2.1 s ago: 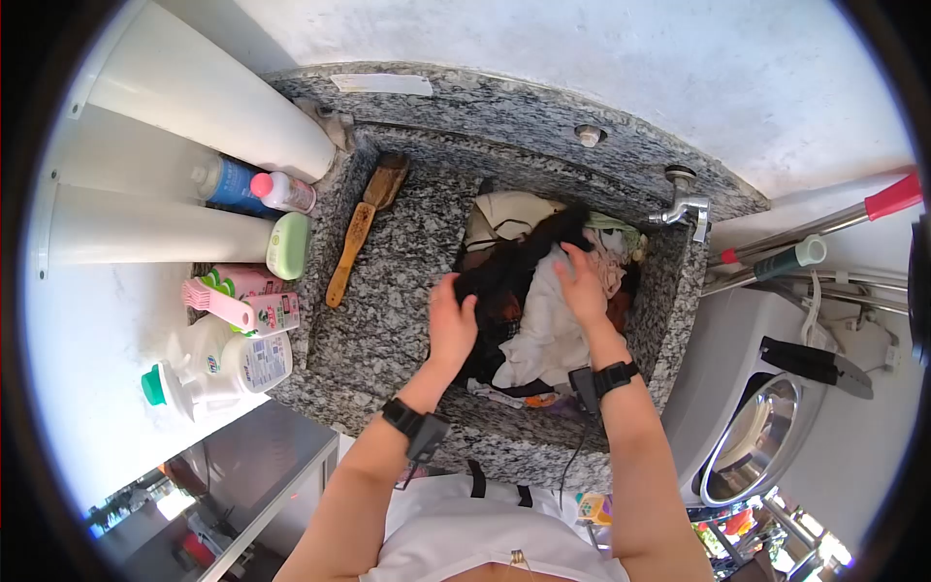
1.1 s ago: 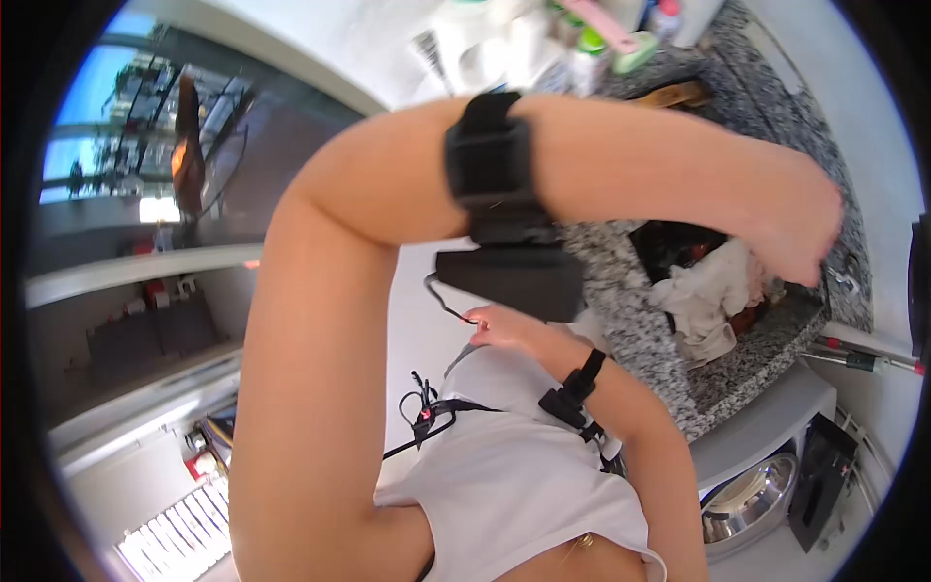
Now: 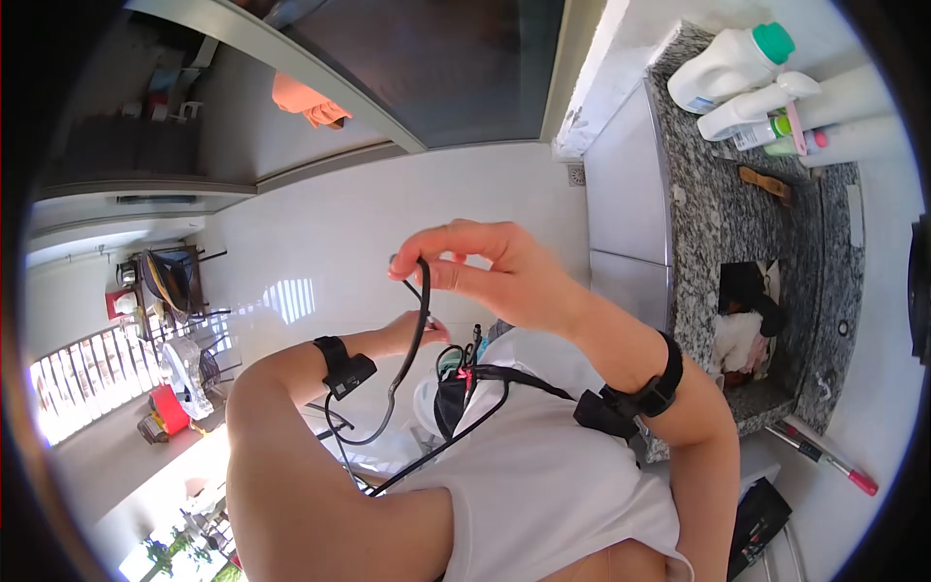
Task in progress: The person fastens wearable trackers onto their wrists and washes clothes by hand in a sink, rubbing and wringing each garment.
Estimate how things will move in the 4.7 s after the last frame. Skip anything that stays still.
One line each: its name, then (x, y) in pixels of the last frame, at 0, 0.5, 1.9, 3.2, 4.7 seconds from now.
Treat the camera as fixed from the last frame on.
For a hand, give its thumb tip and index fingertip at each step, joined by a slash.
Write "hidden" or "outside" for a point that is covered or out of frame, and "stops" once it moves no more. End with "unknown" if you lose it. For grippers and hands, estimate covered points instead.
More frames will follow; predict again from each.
left hand: (443, 339)/(445, 340) (391, 246)/(388, 260) (431, 330)/(434, 330) (431, 340)/(435, 323) (529, 93)/(528, 91)
right hand: (425, 273)/(405, 270) (486, 243)/(481, 232) (418, 293)/(426, 291) (450, 325)/(453, 314) (464, 218)/(482, 203)

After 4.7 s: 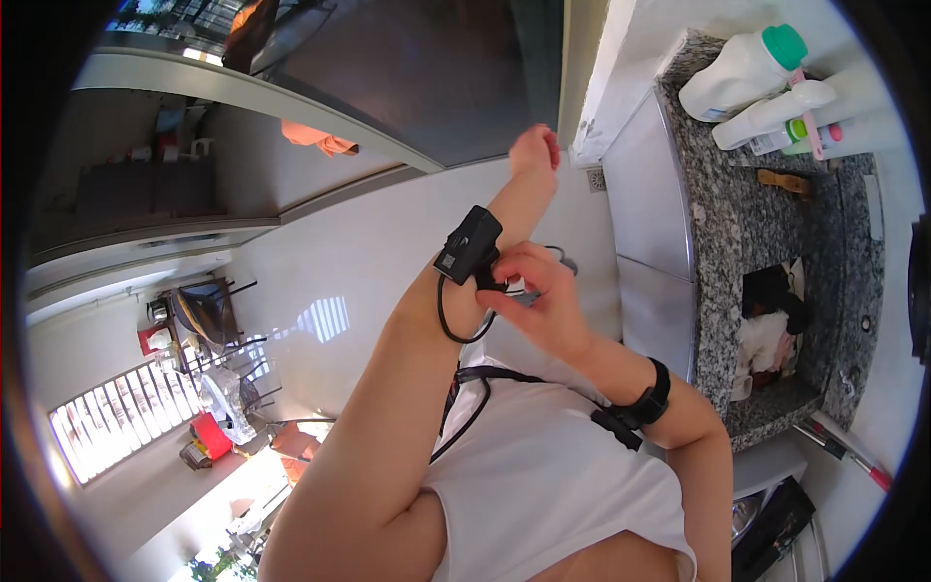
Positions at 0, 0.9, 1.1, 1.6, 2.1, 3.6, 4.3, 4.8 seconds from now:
black wrist tracker with strap and cable: (470, 247) (565, 190) (607, 204) (533, 217) (436, 285) (521, 364) (531, 344) (519, 339)
left hand: (539, 128)/(538, 126) (581, 226)/(588, 230) (579, 252)/(582, 225) (502, 304)/(477, 247) (456, 321)/(458, 289) (504, 385)/(511, 362) (520, 365)/(509, 364) (517, 397)/(513, 387)
right hand: (487, 291)/(503, 273) (586, 201)/(585, 205) (611, 203)/(614, 206) (546, 251)/(550, 246) (464, 312)/(465, 309) (533, 328)/(543, 332) (549, 359)/(569, 371) (528, 351)/(538, 364)

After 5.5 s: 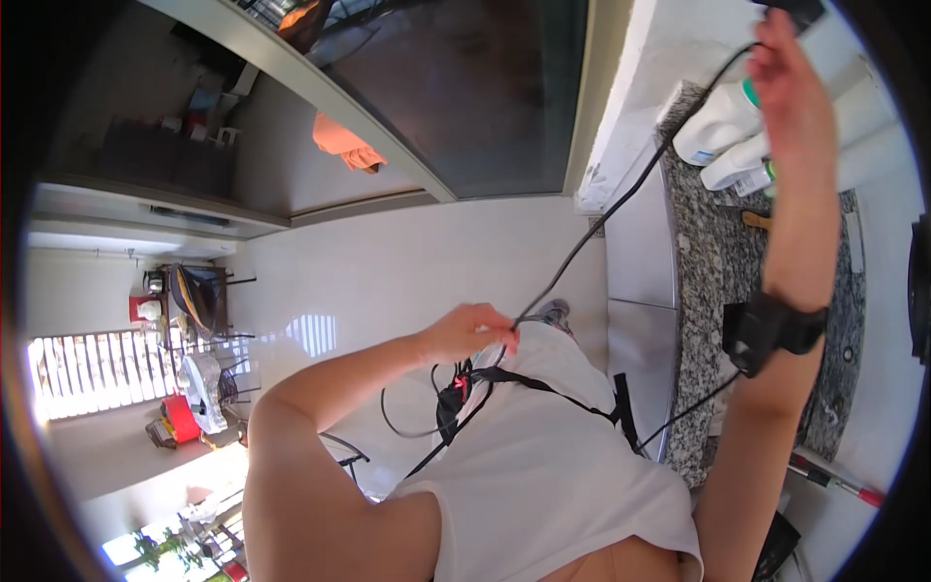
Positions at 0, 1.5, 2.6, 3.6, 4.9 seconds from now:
black wrist tracker with strap and cable: (793, 12) (704, 219) (696, 208) (715, 209) (751, 236)
left hand: (509, 344)/(517, 341) (693, 257)/(694, 243) (675, 213)/(690, 207) (798, 115)/(786, 104) (871, 167)/(886, 185)
right hand: (787, 25)/(764, 19) (665, 284)/(691, 258) (690, 254)/(714, 240) (695, 252)/(710, 261) (744, 251)/(730, 241)

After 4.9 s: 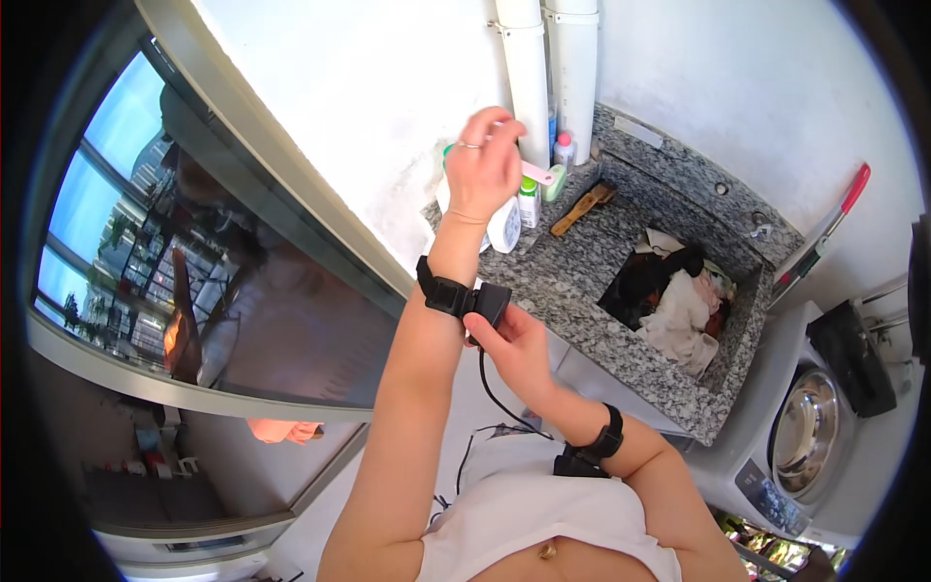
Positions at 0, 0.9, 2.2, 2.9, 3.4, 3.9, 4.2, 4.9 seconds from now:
black garment: (671, 266) (671, 266) (671, 266) (670, 271) (714, 224) (664, 262) (661, 274) (682, 284)
black wrist tracker with strap and cable: (474, 301) (536, 310) (643, 270) hidden hidden hidden hidden hidden
left hand: (500, 140)/(517, 131) (586, 153)/(589, 145) (719, 205)/(726, 204) (615, 260)/(615, 260) (685, 248)/(682, 221) (667, 292)/(652, 259) (673, 294)/(646, 265) (677, 265)/(680, 278)
right hand: (471, 318)/(471, 316) (530, 317)/(532, 336) (654, 296)/(649, 270) (628, 296)/(627, 280) (727, 192)/(726, 181) (670, 267)/(669, 247) (664, 265)/(662, 248) (707, 290)/(703, 268)

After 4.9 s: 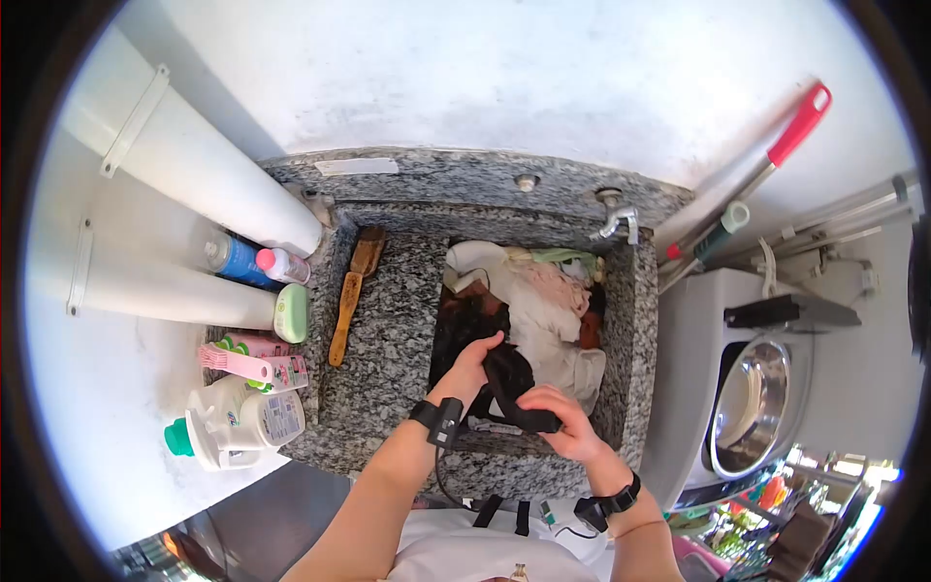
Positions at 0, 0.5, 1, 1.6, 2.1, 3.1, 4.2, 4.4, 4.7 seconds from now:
black garment: (512, 386) (516, 350) (508, 372) (500, 405) (499, 404) (479, 393) (589, 574) (590, 572) hidden
left hand: (501, 326)/(513, 339) (495, 351)/(526, 356) (500, 380)/(513, 389) (498, 387)/(508, 415) (469, 392)/(499, 406) (482, 407)/(483, 414) (520, 528)/(527, 514) (479, 510)/(481, 496) (431, 469)/(431, 454)
right hand: (543, 434)/(525, 408) (573, 331)/(541, 327) (505, 336)/(501, 324) (498, 340)/(505, 316) (549, 375)/(513, 360) (481, 352)/(489, 346) (600, 570)/(604, 568) (618, 547)/(623, 539) (539, 496)/(544, 472)

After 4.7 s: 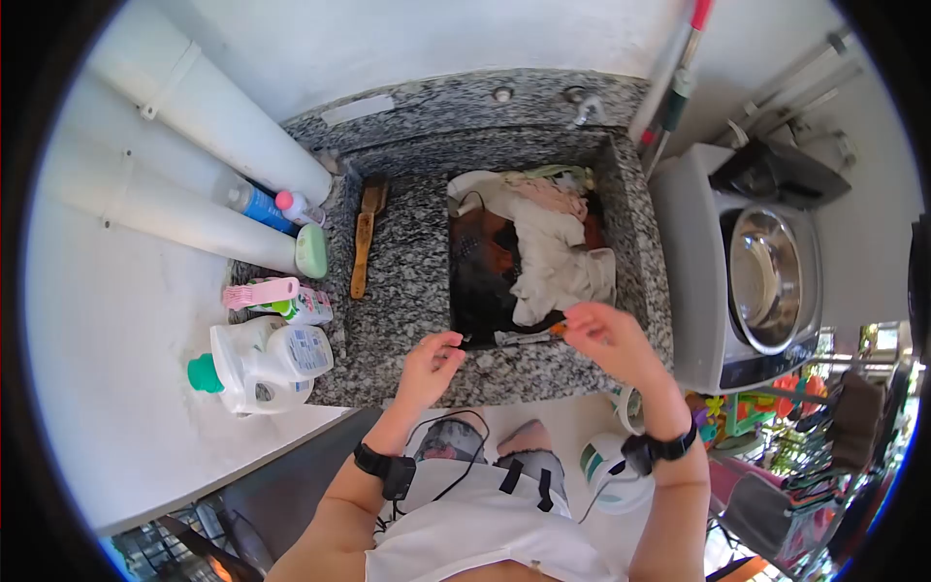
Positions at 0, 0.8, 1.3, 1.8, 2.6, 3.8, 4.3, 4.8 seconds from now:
black garment: (483, 303) (473, 274) (406, 176) (402, 242) (401, 228) (408, 234) (408, 221) (409, 226)
left hand: (460, 355)/(459, 339) (425, 306)/(422, 300) (407, 229)/(398, 227) (431, 259)/(398, 242) (428, 251)/(401, 232) (427, 247)/(400, 233) (428, 243)/(404, 229) (432, 239)/(407, 223)
right hand: (572, 339)/(571, 315) (480, 264)/(474, 263) (430, 148)/(425, 148) (399, 257)/(407, 243) (392, 224)/(398, 218) (392, 227)/(395, 223) (396, 211)/(400, 208) (405, 227)/(408, 222)

